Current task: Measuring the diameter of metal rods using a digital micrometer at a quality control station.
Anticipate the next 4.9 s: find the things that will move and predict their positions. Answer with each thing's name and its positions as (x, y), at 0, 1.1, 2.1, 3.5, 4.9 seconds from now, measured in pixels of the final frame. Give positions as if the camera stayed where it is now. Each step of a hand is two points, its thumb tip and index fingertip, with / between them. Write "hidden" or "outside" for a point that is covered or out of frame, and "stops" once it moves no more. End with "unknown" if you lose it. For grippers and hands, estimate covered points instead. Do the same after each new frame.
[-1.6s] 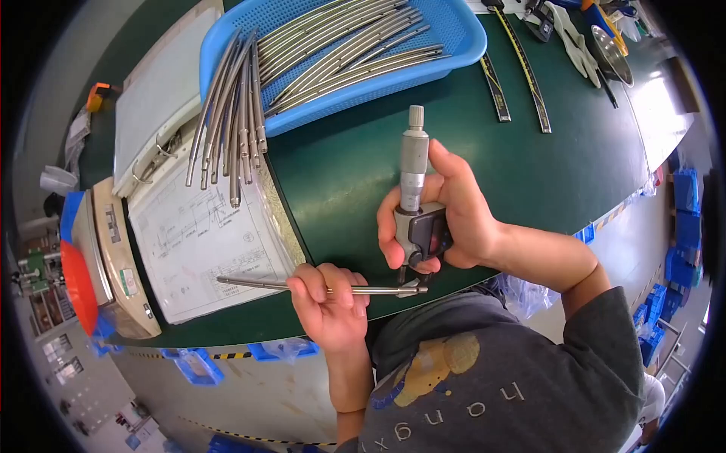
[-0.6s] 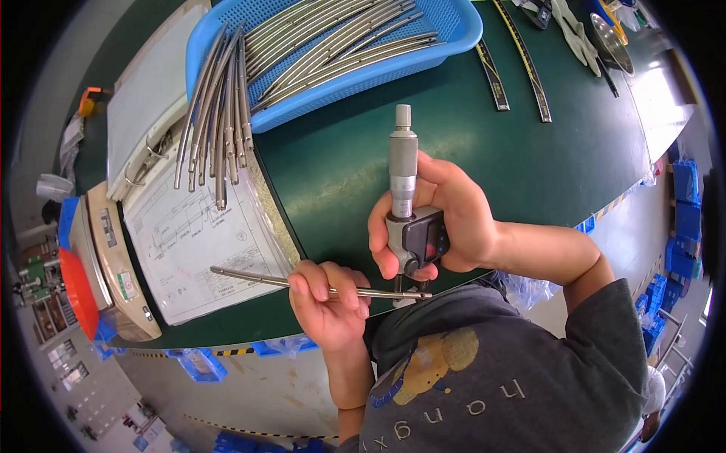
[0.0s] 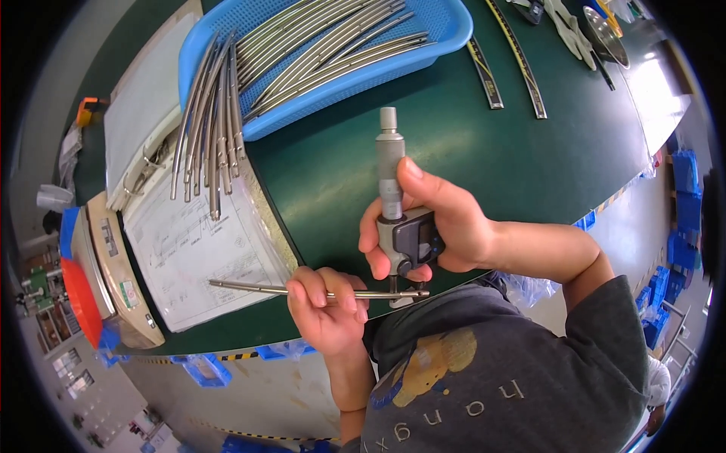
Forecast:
steel rod: (320, 292) (335, 301) (357, 300) (400, 296) (446, 292)
left hand: (280, 282)/(317, 300) (298, 301)/(322, 294) (318, 307)/(343, 287) (311, 300)/(348, 292) (312, 301)/(348, 303)
right hand: (407, 151)/(366, 249) (396, 159)/(367, 251) (397, 163)/(366, 254) (393, 153)/(361, 247) (387, 162)/(366, 259)

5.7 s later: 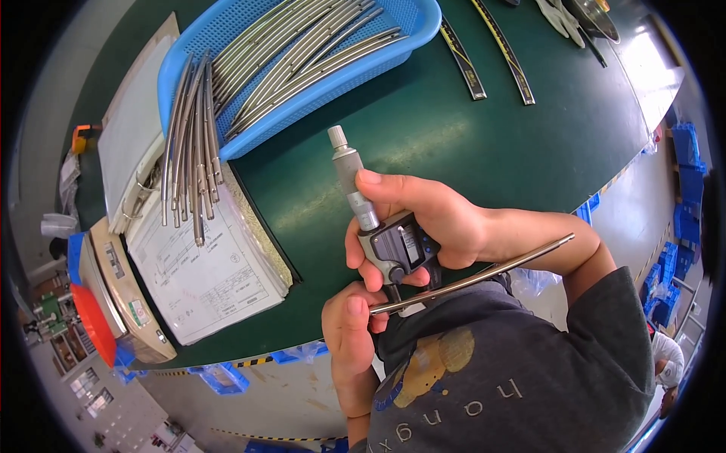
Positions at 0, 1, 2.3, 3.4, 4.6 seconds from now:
digital micrometer: (387, 240) (386, 238) (383, 237) (382, 200) (372, 198)
steel rod: (474, 279) (483, 277) (473, 285) (147, 152) hidden
left hand: (350, 300)/(381, 308) (366, 297)/(383, 298) (364, 297)/(373, 292) (96, 39)/(108, 45) (146, 152)/(144, 148)
right hand: (365, 169)/(356, 267) (369, 169)/(352, 264) (371, 165)/(354, 256) (363, 216)/(375, 188) (362, 219)/(370, 193)

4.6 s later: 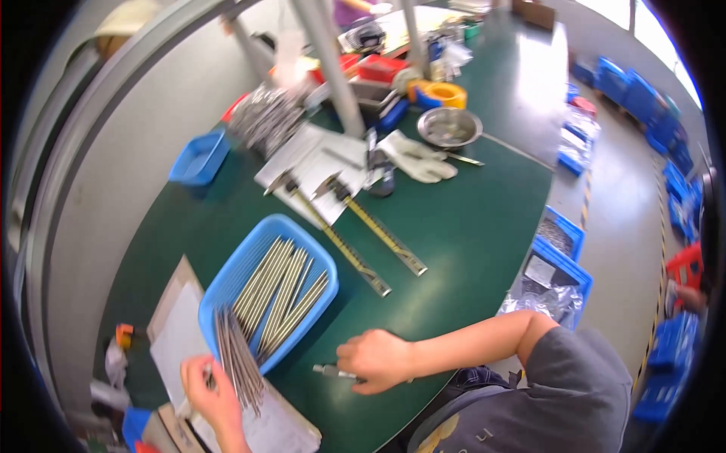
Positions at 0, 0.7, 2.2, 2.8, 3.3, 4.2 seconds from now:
digital micrometer: (352, 373) (375, 363) stops
left hand: (214, 365)/(213, 363) (266, 440)/(262, 438) (278, 421)/(275, 417) (279, 420)/(276, 417) (299, 435)/(296, 433) (305, 435)/(296, 411)
right hand: (356, 386)/(355, 369) (424, 159)/(425, 155) (439, 200)/(443, 205) (414, 165)/(421, 159) (430, 212)/(440, 213) outside/(339, 451)

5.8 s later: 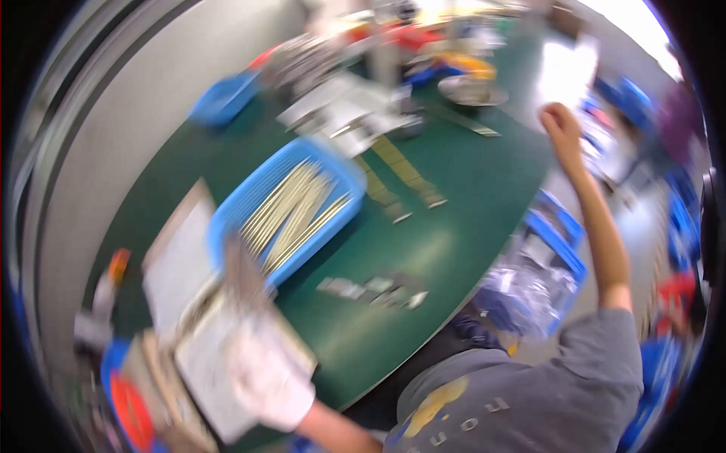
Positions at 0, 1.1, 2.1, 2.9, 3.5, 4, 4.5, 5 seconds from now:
digital micrometer: (378, 290) (387, 298) hidden (408, 254) (361, 309) (366, 285) (362, 283) (379, 292)
steel rod: hidden hidden hidden (194, 389) (233, 402) (325, 365) (330, 361) (373, 350)
left hand: (238, 360)/(236, 335) (180, 278)/(183, 262) (282, 203)/(272, 198) (180, 381)/(180, 379) (250, 380)/(266, 376) (338, 357)/(354, 352) (352, 354)/(364, 352) (349, 354)/(355, 355)
right hand: (545, 129)/(545, 131) (381, 301)/(367, 280) (350, 332)/(341, 313) (413, 223)/(404, 244) (378, 271)/(359, 300) (371, 237)/(364, 299) (365, 248)/(363, 313) (352, 269)/(346, 318)

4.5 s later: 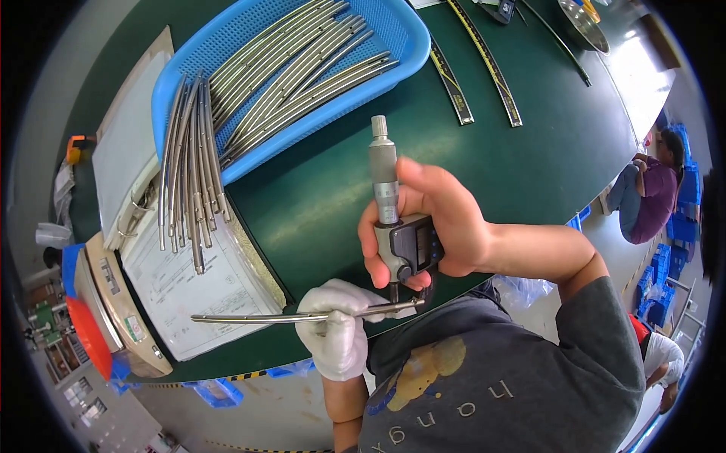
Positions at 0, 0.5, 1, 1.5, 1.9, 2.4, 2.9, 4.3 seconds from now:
digital micrometer: (400, 238) (374, 244) (405, 237) (403, 240) (400, 242) stops
steel rod: (309, 316) (370, 300) (322, 311) (310, 310) (308, 312) (309, 312) (316, 312) (340, 310)
left hand: (344, 317)/(358, 303) (338, 309)/(343, 302) (361, 309)/(364, 297) (347, 302)/(354, 298) (346, 305)/(350, 300) (345, 303)/(354, 298) (283, 313)/(322, 305) (301, 306)/(339, 300)
right hand: (403, 150)/(372, 254) (367, 172)/(343, 250) (406, 156)/(370, 251) (407, 157)/(366, 249) (400, 160)/(365, 255) (403, 155)/(367, 251) (399, 157)/(361, 253) (400, 164)/(361, 254)

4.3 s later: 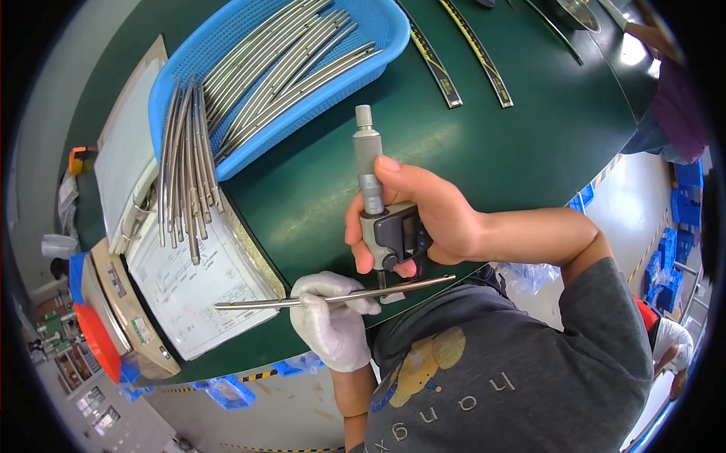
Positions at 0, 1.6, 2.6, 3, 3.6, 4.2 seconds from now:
digital micrometer: (387, 229) (387, 227) (385, 231) (377, 231) (388, 220) (247, 295)
steel rod: (337, 299) (382, 294) (421, 286) (436, 274) (420, 299) (324, 349)
left hand: (298, 296)/(337, 289) (316, 303)/(350, 292) (288, 294)/(329, 295) (322, 283)/(350, 282) (280, 302)/(334, 314) (220, 315)/(228, 286)
right hand: (383, 149)/(353, 241) (375, 149)/(352, 241) (374, 162)/(355, 244) (361, 168)/(341, 239) (379, 150)/(352, 224) (274, 311)/(255, 271)

